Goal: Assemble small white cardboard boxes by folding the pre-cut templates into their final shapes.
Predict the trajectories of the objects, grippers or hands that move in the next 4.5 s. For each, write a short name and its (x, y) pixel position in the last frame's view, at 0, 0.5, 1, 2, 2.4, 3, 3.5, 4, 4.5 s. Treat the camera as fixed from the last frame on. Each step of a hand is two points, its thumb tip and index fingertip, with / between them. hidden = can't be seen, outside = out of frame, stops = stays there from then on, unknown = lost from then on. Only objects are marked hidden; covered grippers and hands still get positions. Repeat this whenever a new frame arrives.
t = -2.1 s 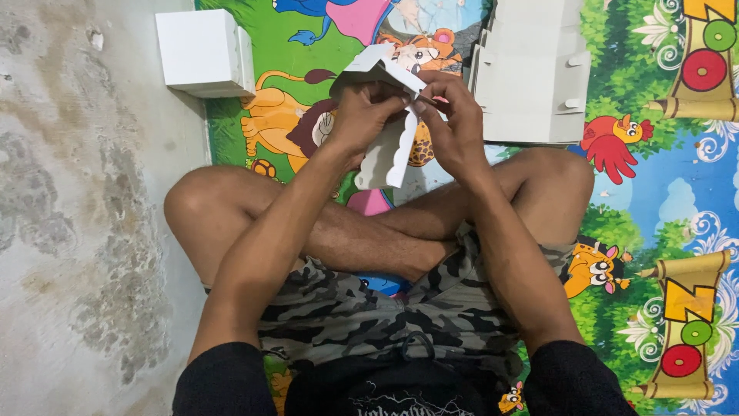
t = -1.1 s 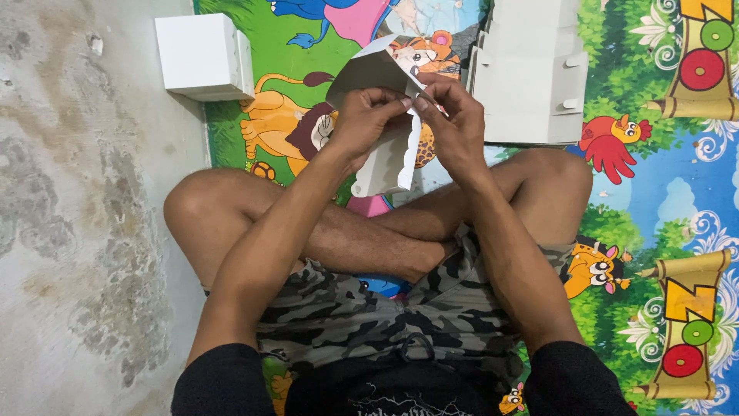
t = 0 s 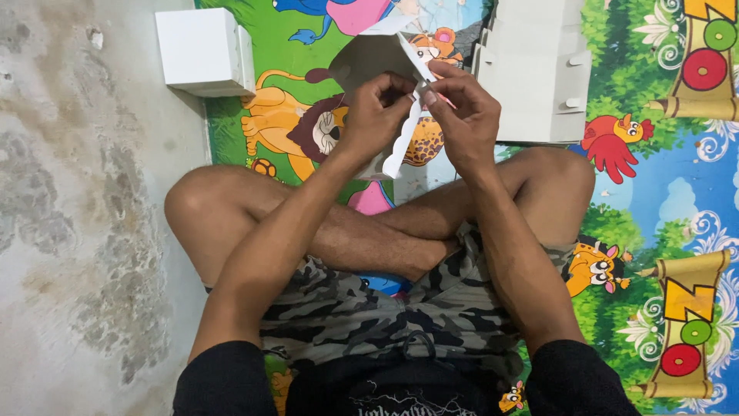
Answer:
white cardboard box with scalloped flap: (381, 92) (383, 91) (385, 94) (382, 102) (380, 102) (382, 100) (405, 87) (399, 70) (394, 77)
left hand: (416, 95)/(418, 94) (420, 96)/(422, 94) (416, 101)/(419, 94) (421, 101)/(422, 95) (420, 103)/(424, 90) (414, 113)/(422, 101) (422, 107)/(432, 94) (416, 96)/(415, 98) (418, 97)/(417, 89)
right hand: (427, 94)/(427, 94) (427, 96)/(427, 93) (424, 98)/(423, 92) (430, 93)/(427, 97) (425, 101)/(430, 100) (423, 116)/(425, 82) (423, 108)/(443, 81) (408, 105)/(433, 80) (416, 106)/(429, 81)

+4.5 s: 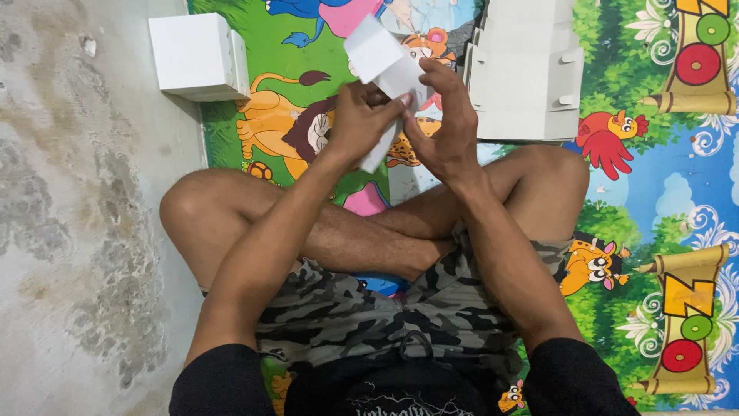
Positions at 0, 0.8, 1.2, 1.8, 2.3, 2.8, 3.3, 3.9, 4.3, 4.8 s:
white cardboard box with scalloped flap: (388, 79) (400, 105) (404, 119) (407, 121) (403, 134) (404, 126) (403, 124) (400, 120) (393, 112) (396, 116)
left hand: (412, 97)/(411, 90) (400, 85)/(404, 72) (396, 76)/(379, 94) (386, 74)/(371, 86) (405, 89)/(407, 87) (418, 101)/(417, 101) (416, 98)/(415, 101) (412, 94)/(411, 91) (409, 94)/(406, 93) (418, 102)/(417, 100)
right hand: (410, 107)/(421, 82) (413, 98)/(420, 86) (441, 96)/(428, 83) (438, 94)/(432, 86) (437, 88)/(437, 89) (430, 91)/(432, 92) (431, 88)/(432, 94) (427, 90)/(429, 90) (420, 96)/(420, 89) (426, 100)/(428, 96)

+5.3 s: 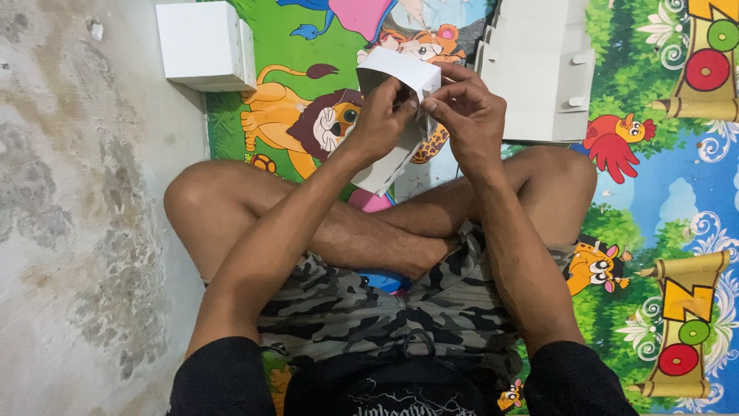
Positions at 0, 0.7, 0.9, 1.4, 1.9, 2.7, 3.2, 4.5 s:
white cardboard box with scalloped flap: (397, 113) (395, 125) (397, 130) (401, 139) (410, 94) (412, 56) (413, 60) (429, 92)
left hand: (418, 99)/(421, 96) (426, 107)/(428, 105) (431, 110)/(436, 106) (435, 105)/(442, 98) (433, 101)/(420, 109) (431, 127)/(424, 117) (405, 69)/(367, 30) (377, 93)/(377, 90)
right hand: (425, 102)/(431, 97) (425, 112)/(439, 103) (423, 117)/(448, 108) (428, 106)/(446, 101) (427, 100)/(450, 104) (464, 74)/(466, 58) (442, 86)/(453, 71) (464, 77)/(468, 103)

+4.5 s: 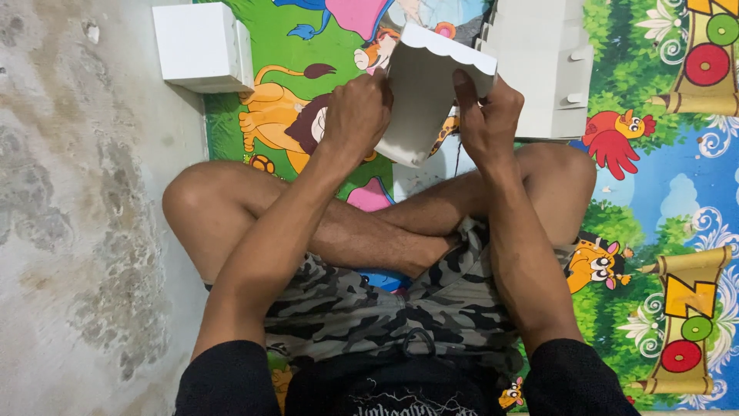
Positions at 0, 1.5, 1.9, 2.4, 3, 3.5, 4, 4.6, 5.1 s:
white cardboard box with scalloped flap: (427, 90) (419, 69) (403, 64) (423, 47) (416, 55) (415, 56) (428, 69) (409, 51) (414, 52)
left hand: (375, 91)/(375, 88) (404, 63)/(402, 34) (387, 46)/(390, 37) (441, 102)/(375, 10) (432, 95)/(398, 27) (437, 107)/(413, 30) (410, 93)/(400, 24) (385, 50)/(359, 13) (375, 59)/(363, 14)
right hand: (461, 74)/(466, 101) (450, 93)/(444, 57) (439, 109)/(431, 63) (451, 80)/(443, 67) (455, 83)/(444, 41) (444, 90)/(446, 41) (446, 90)/(450, 46) (446, 76)/(473, 38) (447, 85)/(467, 49)

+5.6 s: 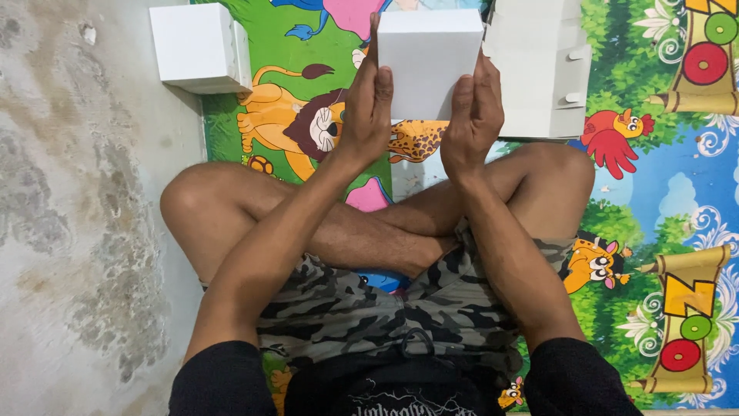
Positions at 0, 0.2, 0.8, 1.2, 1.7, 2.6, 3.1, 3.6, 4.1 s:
white cardboard box with scalloped flap: (427, 64) (441, 68) (453, 71) (424, 81) (429, 87) (442, 70) (415, 53) (438, 44) (432, 42)
left hand: (386, 69)/(374, 18) (400, 76)/(386, 25) (412, 79)/(398, 26) (393, 71)/(371, 25) (398, 76)/(367, 27) (408, 80)/(391, 26) (380, 53)/(384, 34) (419, 87)/(412, 30) (407, 86)/(409, 35)
right hand: (470, 81)/(474, 46) (481, 76)/(489, 41) (494, 71)/(501, 33) (470, 76)/(481, 35) (469, 79)/(479, 37) (478, 78)/(462, 99) (410, 102)/(459, 42) (439, 83)/(472, 39) (438, 85)/(451, 54)

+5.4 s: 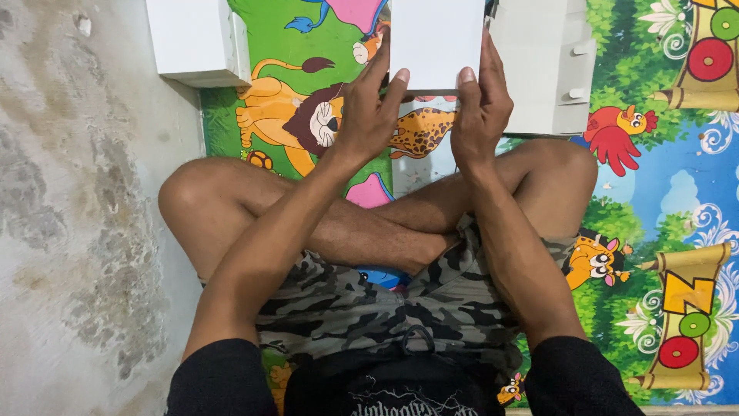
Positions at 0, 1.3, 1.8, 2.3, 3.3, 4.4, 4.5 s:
white cardboard box with scalloped flap: (435, 42) (440, 54) (447, 57) (379, 21) (176, 25) (168, 39) (168, 39)
left hand: (404, 71)/(387, 29) (416, 71)/(390, 10) (419, 70)/(402, 15) (374, 32)/outside (212, 35)/(195, 6) (355, 76)/(354, 42) (356, 74)/(353, 41)
right hand: (470, 72)/(484, 33) (474, 68)/(486, 28) (487, 62)/(503, 21) (458, 66)/(449, 59) (466, 73)/(469, 71) (469, 83)/(489, 87) (472, 83)/(489, 86)

